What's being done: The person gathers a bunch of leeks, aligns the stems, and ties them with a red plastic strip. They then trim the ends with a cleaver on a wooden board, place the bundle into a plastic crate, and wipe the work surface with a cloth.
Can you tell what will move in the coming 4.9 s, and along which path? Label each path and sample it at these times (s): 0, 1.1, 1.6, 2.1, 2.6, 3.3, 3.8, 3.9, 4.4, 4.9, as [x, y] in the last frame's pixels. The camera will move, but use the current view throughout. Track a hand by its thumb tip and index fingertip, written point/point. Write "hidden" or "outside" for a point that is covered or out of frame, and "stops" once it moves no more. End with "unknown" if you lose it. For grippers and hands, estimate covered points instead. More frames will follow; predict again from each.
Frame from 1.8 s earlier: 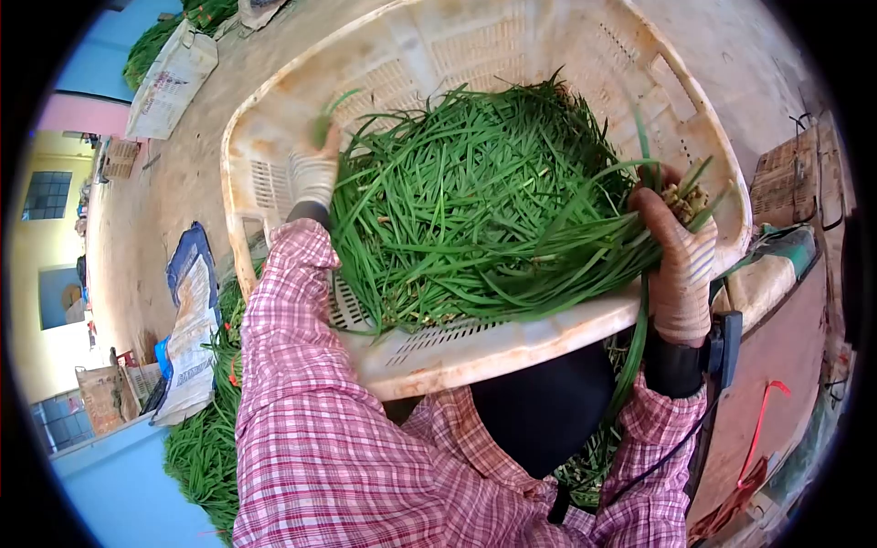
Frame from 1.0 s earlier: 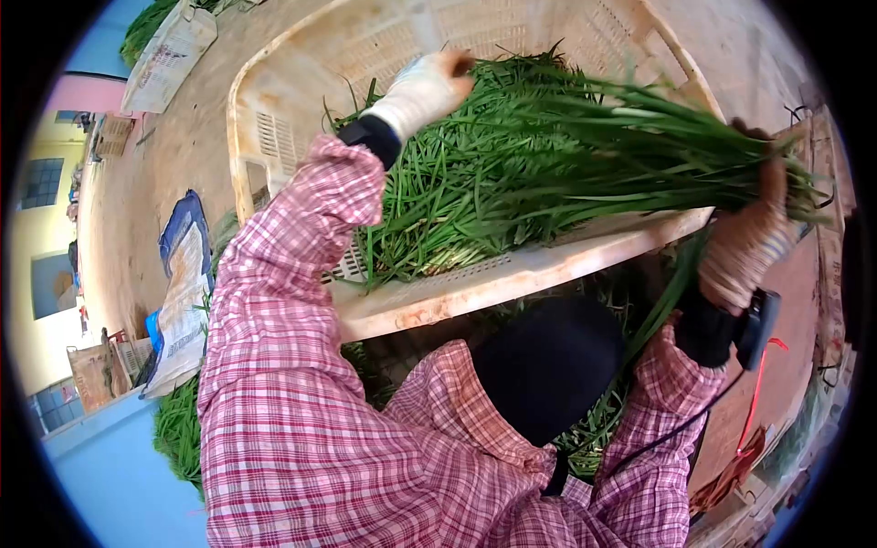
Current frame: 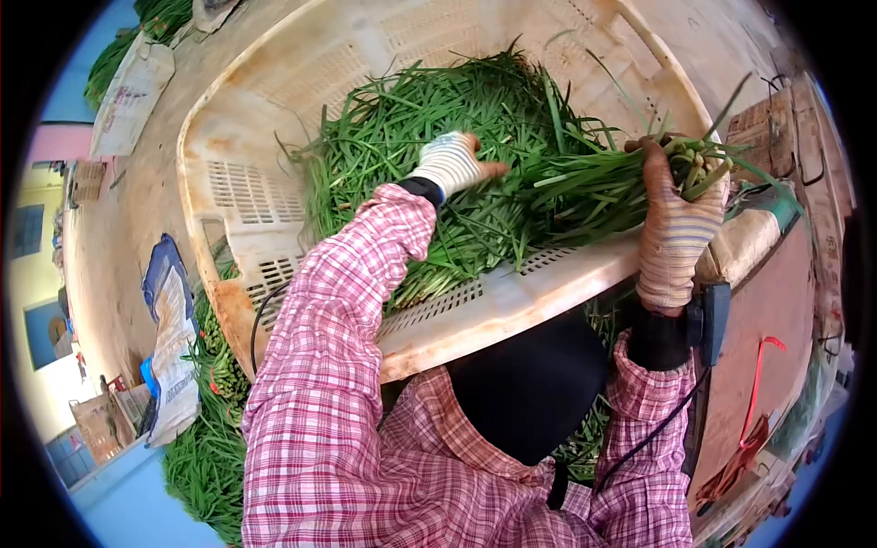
bunch of green leeks: [612, 185] [617, 198] [629, 181] [626, 177] [609, 165] [617, 190] [743, 256] [772, 346] [663, 506] [703, 533]
left hand: [492, 164]/[468, 148] [575, 168]/[584, 154] [476, 229]/[494, 214] [516, 207]/[528, 190] [595, 133]/[594, 110] [502, 258]/[511, 220] [497, 241]/[470, 208] [621, 526]/[617, 374] [645, 504]/[663, 480] outside/[687, 523]
right hand: [649, 147]/[663, 151] [659, 144]/[662, 130] [680, 148]/[696, 134] [675, 148]/[693, 131] [596, 155]/[623, 111] [665, 148]/[680, 130] [810, 239]/[818, 218] [816, 345]/[837, 307] outside outside/[653, 544]

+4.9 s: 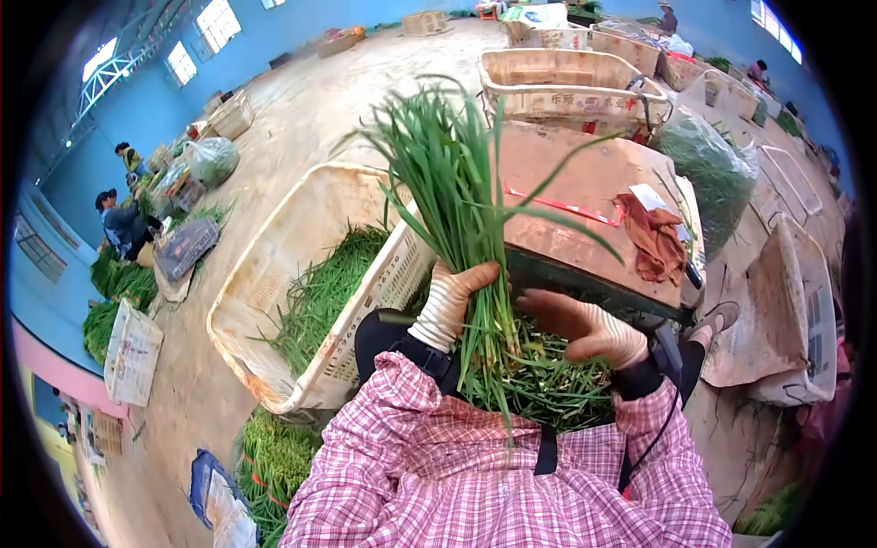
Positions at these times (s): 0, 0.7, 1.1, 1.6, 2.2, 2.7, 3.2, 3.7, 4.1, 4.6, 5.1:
bunch of green leeks: [463, 226] [616, 128] [607, 161] [487, 198] [464, 260] [377, 217] [273, 273] [420, 454] [426, 463] [460, 466] [417, 424]
left hand: [493, 268]/[488, 248] [622, 197]/[621, 152] [605, 224]/[608, 190] [505, 241]/[518, 233] [506, 276]/[501, 271] [442, 256]/[439, 226] [571, 425]/[576, 378] [456, 372]/[489, 393] [480, 441]/[479, 375] [515, 459]/[532, 395] [462, 435]/[487, 375]
right hand: [560, 360]/[533, 290] [615, 182]/[593, 147] [587, 208]/[583, 183] [502, 270]/[511, 224] [506, 356]/[520, 299] [460, 331]/[454, 295] [421, 327]/[405, 291] [513, 388]/[491, 370] [518, 386]/[490, 361] [552, 382]/[526, 358] [592, 339]/[578, 317]

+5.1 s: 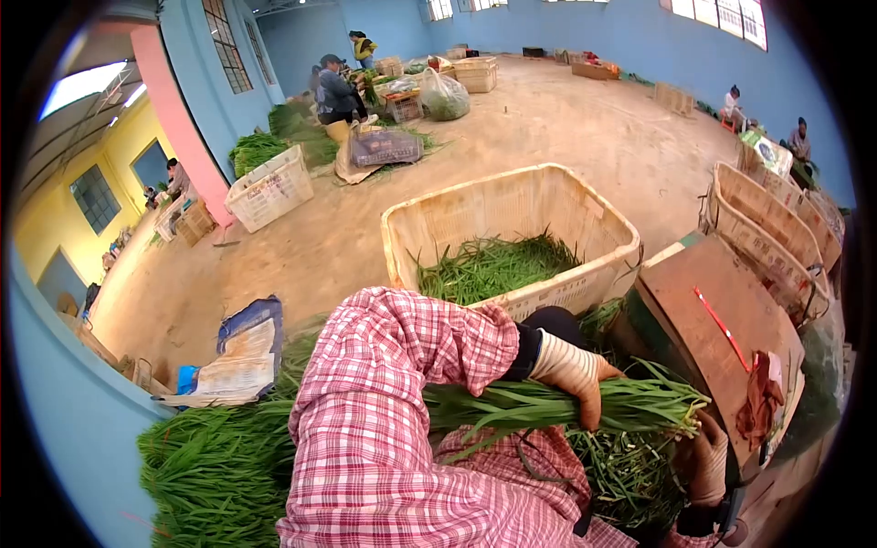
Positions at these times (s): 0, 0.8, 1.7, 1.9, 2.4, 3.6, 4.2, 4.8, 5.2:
bunch of green leeks: [555, 404] [608, 383] [627, 407] [626, 404] [624, 403] [616, 393] [608, 385] [617, 398] [620, 394]
left hand: [591, 431]/[625, 404] [597, 407]/[620, 370] [601, 421]/[642, 378] [598, 414]/[641, 374] [590, 413]/[637, 377] [616, 410]/[616, 400] [609, 396]/[606, 390] [620, 412]/[617, 403] [622, 399]/[616, 398]
right hand: [699, 430]/[695, 412] [694, 444]/[706, 433] [705, 414]/[706, 406] [705, 424]/[706, 425] [688, 420]/[702, 405] [664, 407]/[667, 406] [682, 430]/[695, 425] [654, 420]/[659, 404] [712, 440]/[695, 440]

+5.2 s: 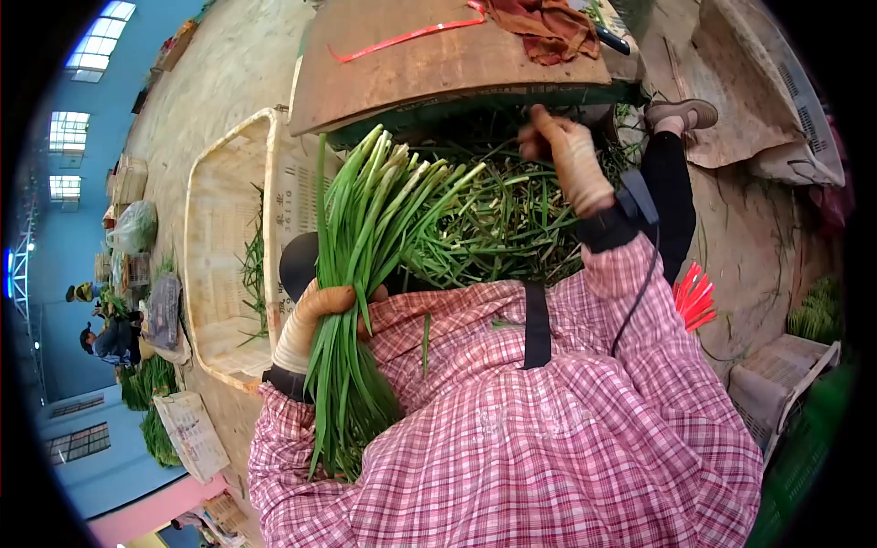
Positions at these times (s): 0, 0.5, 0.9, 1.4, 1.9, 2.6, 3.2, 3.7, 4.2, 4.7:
bunch of green leeks: [354, 274] [374, 268] [359, 282] [352, 291] [357, 293] [356, 316] [346, 312] [352, 317] [322, 326] [297, 322]
left hand: [348, 290]/[369, 266] [379, 295]/[394, 259] [346, 314]/[361, 281] [343, 325]/[366, 288] [346, 319]/[381, 291] [341, 350]/[362, 301] [332, 344]/[349, 300] [340, 353]/[352, 304] [305, 364]/[330, 322] [281, 349]/[309, 319]
right hand: [532, 113]/[522, 133] [430, 164]/[435, 150] [559, 103]/[561, 109] [418, 186]/[410, 185] [416, 161]/[416, 164] [524, 101]/[510, 109] [470, 176]/[459, 173] [426, 198]/[418, 194] [479, 138]/[471, 132] [471, 435]/[439, 393]

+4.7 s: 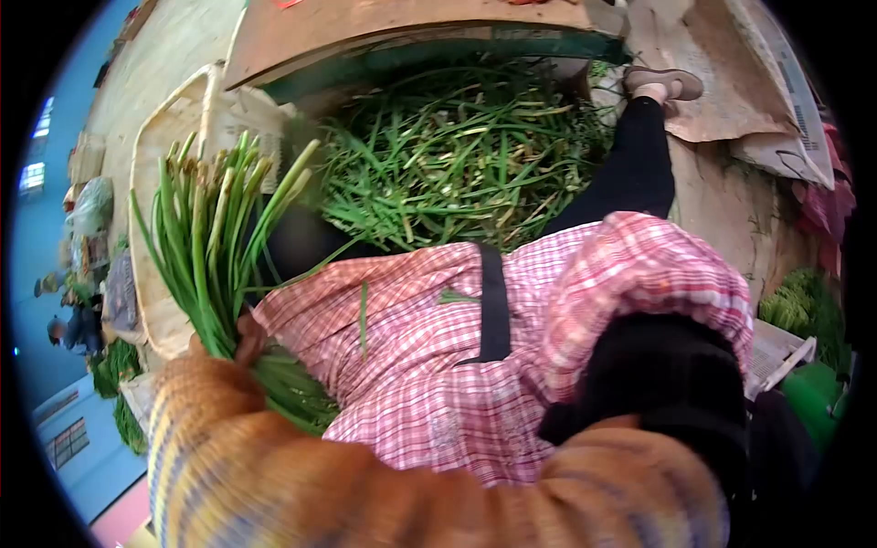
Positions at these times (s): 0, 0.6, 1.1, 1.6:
bunch of green leeks: [217, 301] [209, 299] [219, 294] [232, 283]
left hand: [203, 334]/[230, 297] [193, 321]/[218, 279] [207, 312]/[219, 299] [208, 289]/[240, 264]
right hand: [389, 466]/[348, 407] [313, 173]/[342, 122] [462, 30]/[461, 35] [292, 153]/[295, 158]

